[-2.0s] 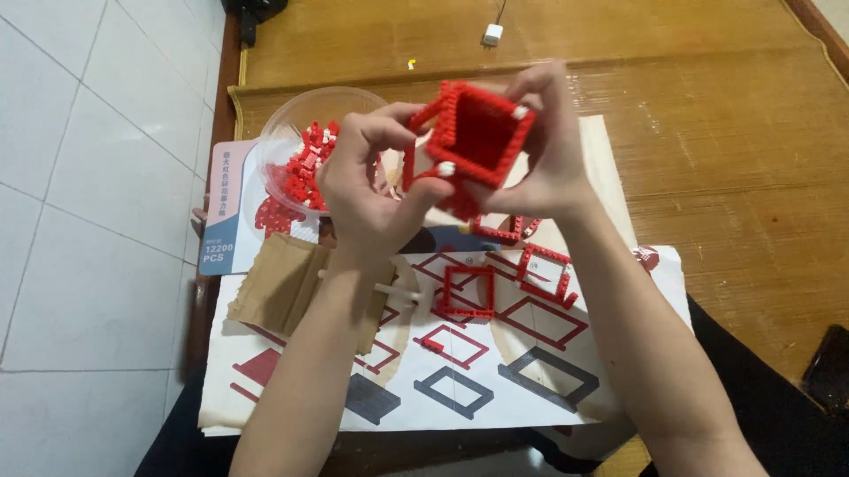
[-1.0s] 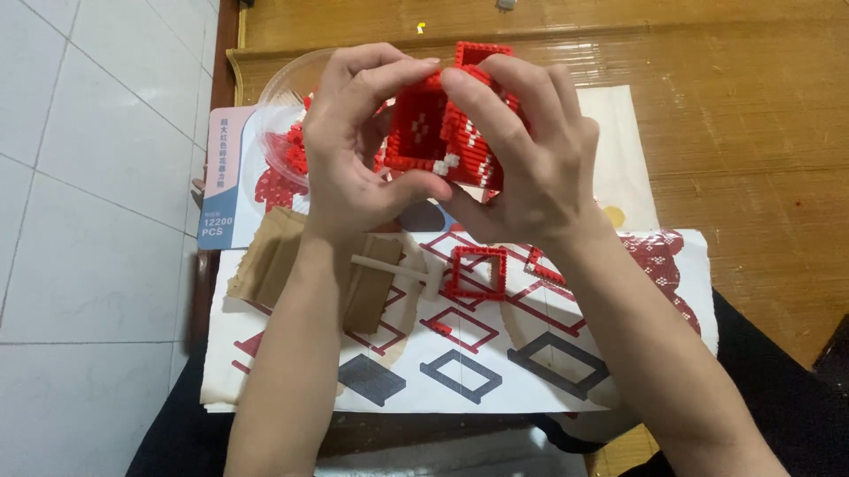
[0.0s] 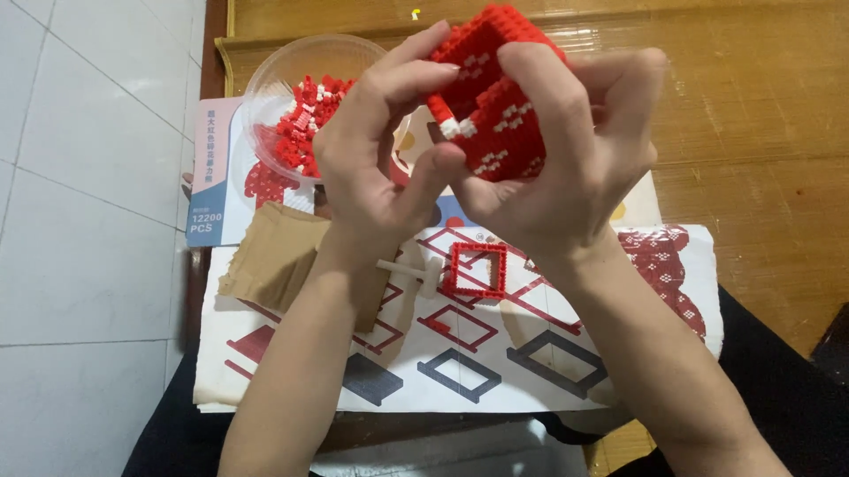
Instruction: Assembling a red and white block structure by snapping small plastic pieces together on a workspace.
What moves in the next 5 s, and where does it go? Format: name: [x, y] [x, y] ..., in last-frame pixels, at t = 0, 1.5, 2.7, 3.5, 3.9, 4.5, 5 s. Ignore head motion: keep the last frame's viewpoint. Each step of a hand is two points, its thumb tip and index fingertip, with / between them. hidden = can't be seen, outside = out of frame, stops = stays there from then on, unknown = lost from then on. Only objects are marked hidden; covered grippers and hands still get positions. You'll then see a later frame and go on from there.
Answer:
red hollow block tower with white flowers: [504, 106] [493, 171] [508, 183] [502, 162] [496, 150] [492, 149] [498, 156]
red square block frame with white corner: [484, 73] [486, 85] [502, 93] [494, 70] [490, 63] [492, 61] [491, 89]
left hand: [472, 154]/[454, 77] [496, 227]/[448, 86] [497, 245]/[453, 98] [498, 223]/[451, 70] [498, 219]/[445, 68] [513, 207]/[458, 54] [517, 189]/[478, 102]
right hand: [427, 150]/[514, 41] [487, 231]/[503, 58] [511, 258]/[526, 82] [515, 247]/[527, 49] [521, 242]/[519, 45] [467, 188]/[513, 55] [453, 197]/[515, 101]

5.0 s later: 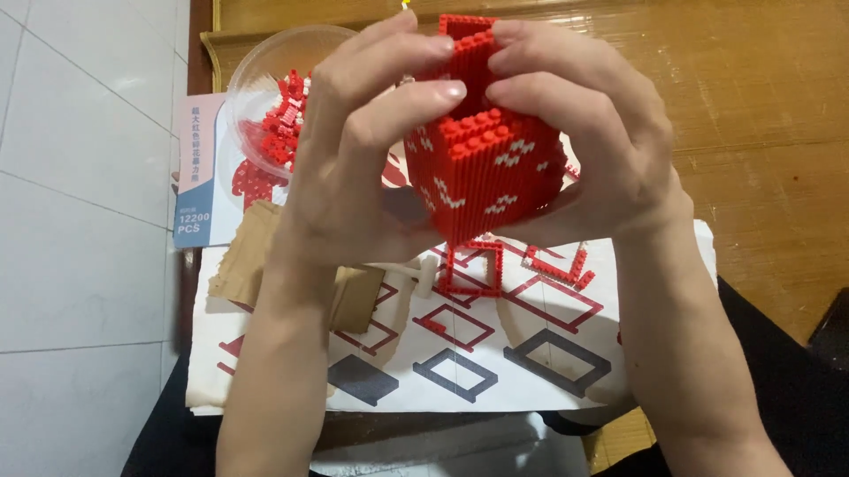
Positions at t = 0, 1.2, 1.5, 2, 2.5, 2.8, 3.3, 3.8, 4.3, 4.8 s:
red hollow block tower with white flowers: [484, 152] [525, 148] [534, 142] [551, 161] [526, 135] [522, 123] [509, 115] [500, 136] [506, 146] [524, 176]
red square block frame with white corner: [475, 82] [525, 146] [541, 224] [548, 245] [505, 144] [495, 130] [445, 132] [451, 127] [482, 109] [512, 138]
left hand: [506, 186]/[459, 97] [465, 196]/[404, 60] [502, 213]/[486, 242] [486, 267]/[474, 266] [507, 214]/[474, 183] [490, 197]/[472, 176] [425, 181]/[437, 175] [451, 189]/[454, 169] [489, 219]/[477, 148] [516, 294]/[491, 187]
right hand: [440, 196]/[499, 95] [536, 217]/[552, 41] [535, 183]/[609, 120] [598, 177]/[596, 91] [490, 181]/[567, 65] [476, 173]/[543, 64] [494, 149]/[502, 84] [476, 145]/[496, 72] [493, 198]/[512, 74] [541, 246]/[553, 84]

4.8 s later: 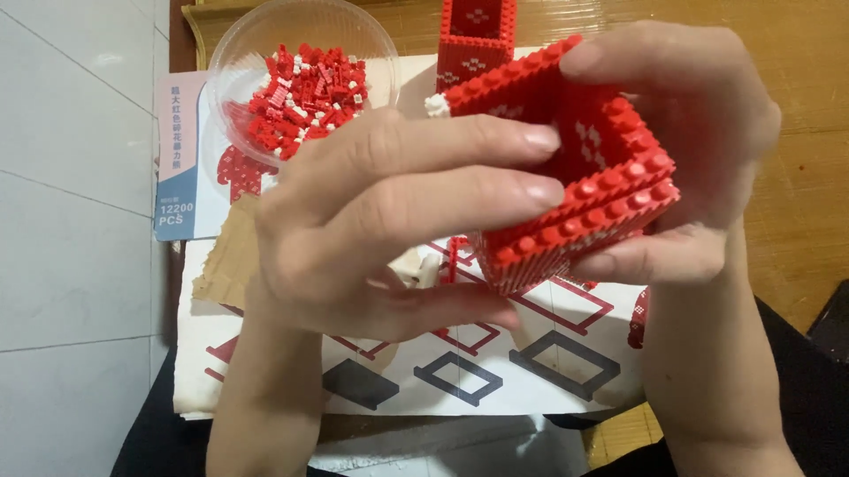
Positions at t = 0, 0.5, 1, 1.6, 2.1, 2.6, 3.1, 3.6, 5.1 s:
red hollow block tower with white flowers: [564, 179] [580, 184] [566, 180] [512, 134] [515, 143] [621, 62] [584, 147] [574, 176] [535, 174]
red square block frame with white corner: [550, 133] [573, 125] [559, 124] [510, 53] [520, 65] [546, 75] [569, 85] [556, 126] [522, 157]
left hand: [554, 322]/[532, 198] [611, 216]/[573, 182] [589, 206]/[555, 166] [540, 150]/[513, 70] [532, 166]/[518, 90] [362, 193]/[380, 176] [374, 206]/[372, 201] [391, 193]/[386, 194] [495, 245]/[494, 210]
right hand: [571, 255]/[603, 66] [598, 272]/[612, 54] [594, 245]/[593, 41] [533, 252]/[567, 80] [518, 161]/[552, 86] [668, 23]/outside [601, 126]/[617, 64] [586, 172]/[592, 116] [534, 244]/[545, 219]

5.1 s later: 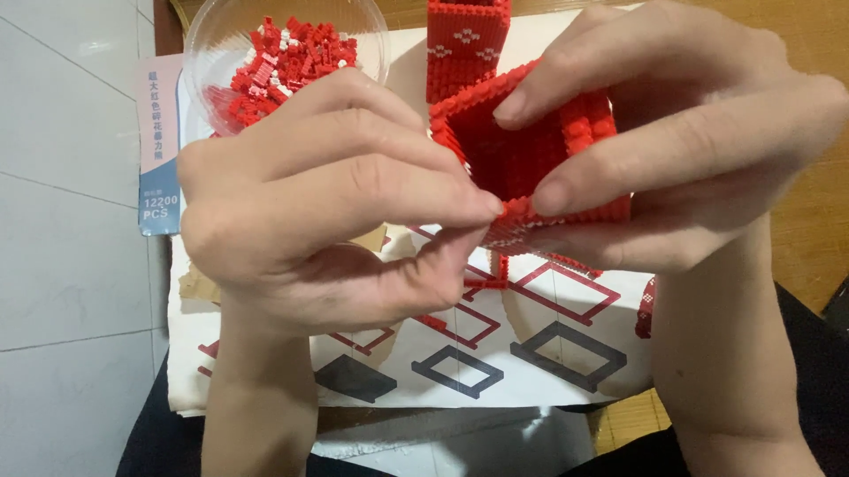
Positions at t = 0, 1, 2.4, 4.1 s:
red hollow block tower with white flowers: [533, 159] [539, 128] [490, 103] hidden
red square block frame with white corner: [517, 139] [542, 146] [461, 144] [473, 158]
left hand: [488, 242]/[485, 204] [379, 166]/[373, 144] [423, 111]/[401, 93] [462, 133]/[429, 126]
right hand: [534, 236]/[546, 209] [567, 221]/outside [466, 153]/[473, 115] unknown

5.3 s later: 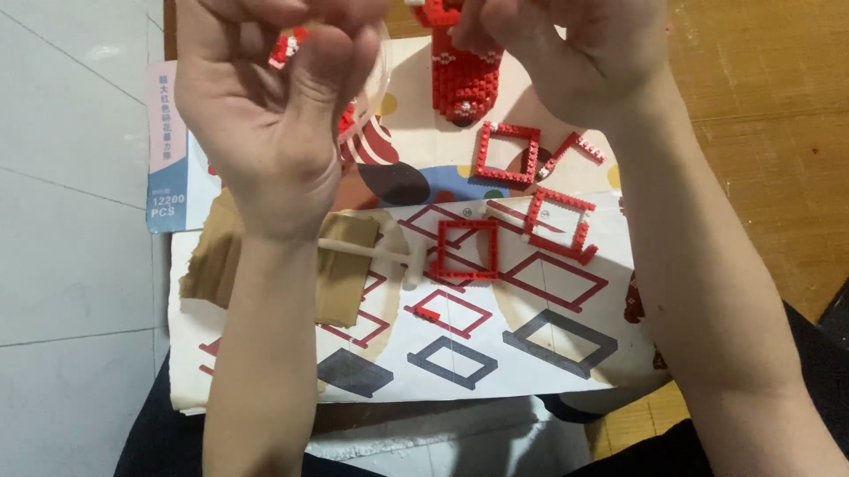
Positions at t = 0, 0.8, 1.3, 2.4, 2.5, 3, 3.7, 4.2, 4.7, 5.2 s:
red square block frame with white corner: [440, 13] [505, 107] [525, 142] [526, 76] [515, 83] [479, 74] [462, 97] [465, 130] [471, 129] [473, 132]
left hand: [341, 33]/[318, 3] [417, 77]/[400, 42] [477, 150]/[457, 132] [484, 426]/[496, 415] [488, 425]/[495, 418] [415, 113]/[417, 86] [405, 106]/[397, 90] [441, 128]/[442, 117] [452, 141]/[443, 127] [452, 141]/[446, 122]
right hand: [495, 7]/[489, 19] [514, 111]/[487, 105] [531, 150]/[494, 136] [544, 86]/[520, 69] [531, 83]/[511, 68] [472, 84]/[467, 54] [474, 103]/[457, 84] [463, 121]/[447, 103] [467, 128]/[448, 119] [467, 126]/[447, 134]

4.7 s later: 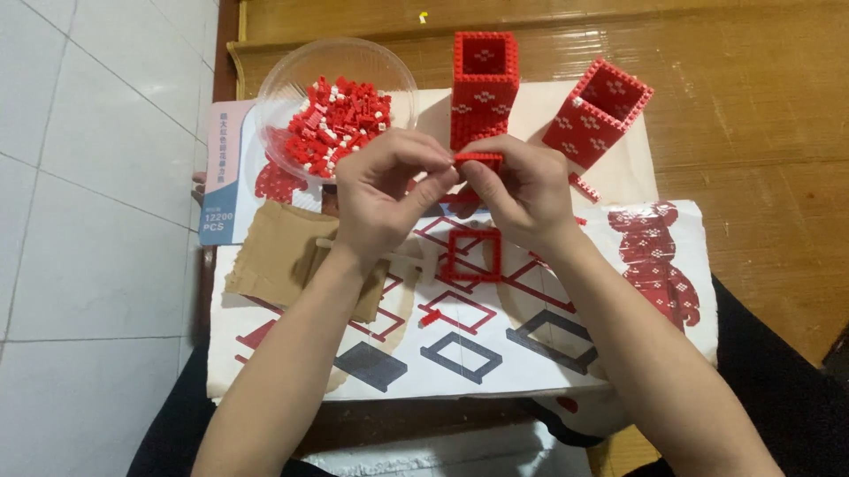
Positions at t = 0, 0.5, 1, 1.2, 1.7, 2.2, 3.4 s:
red square block frame with white corner: [474, 163] [475, 166] [474, 160] [471, 171] [489, 182] [486, 175] [477, 171]
tiny white brick: hidden hidden hidden hidden [460, 192] [464, 173] [451, 168]
left hand: [457, 173]/[450, 160] [458, 172]/[453, 157] [454, 160]/[453, 146] [457, 166]/[452, 153] [463, 198]/[460, 179] [455, 195]/[454, 176] [453, 183]/[423, 152]
right hand: [470, 163]/[455, 155] [471, 160]/[454, 166] [468, 158]/[452, 164] [468, 166]/[451, 171] [500, 180]/[466, 183] [492, 174]/[464, 178] [471, 169]/[466, 172]

